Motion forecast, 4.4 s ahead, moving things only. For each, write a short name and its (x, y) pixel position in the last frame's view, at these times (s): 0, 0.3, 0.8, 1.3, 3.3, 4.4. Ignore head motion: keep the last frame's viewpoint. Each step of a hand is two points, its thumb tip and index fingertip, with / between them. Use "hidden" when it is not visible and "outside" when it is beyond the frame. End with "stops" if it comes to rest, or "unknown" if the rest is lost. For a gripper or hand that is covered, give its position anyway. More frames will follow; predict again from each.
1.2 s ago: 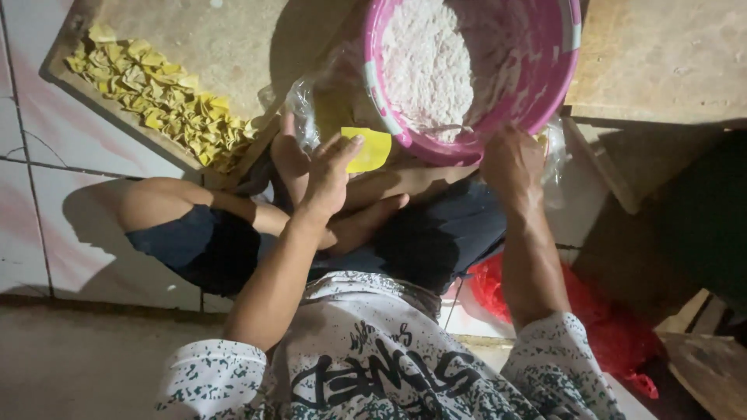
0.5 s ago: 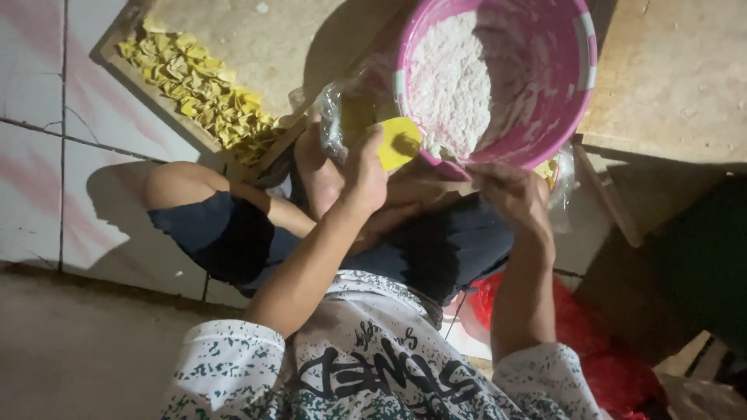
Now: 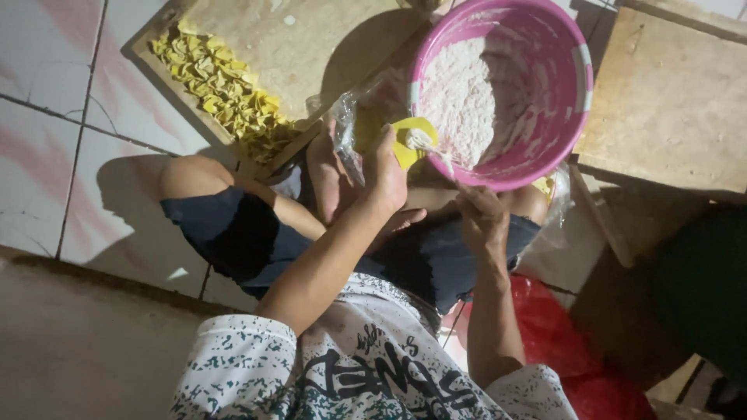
metal fork: (442, 159) (439, 188) (470, 174) (464, 174) (487, 169) (470, 173)
yellow dumpling wrapper: (412, 140) (423, 161) (423, 178) (434, 192) hidden hidden
yellow dumpling wrapper: hidden hidden hidden hidden (383, 136) (401, 140)
left hand: (390, 124)/(397, 126) (414, 137)/(414, 138) (411, 163)/(410, 163) (421, 201)/(422, 189) (377, 139)/(372, 139) (390, 126)/(400, 122)
right hand: (459, 200)/(455, 185) (455, 206)/(446, 193) (442, 194)/(451, 182) (436, 194)/(446, 183) (505, 188)/(495, 177) (478, 181)/(470, 174)

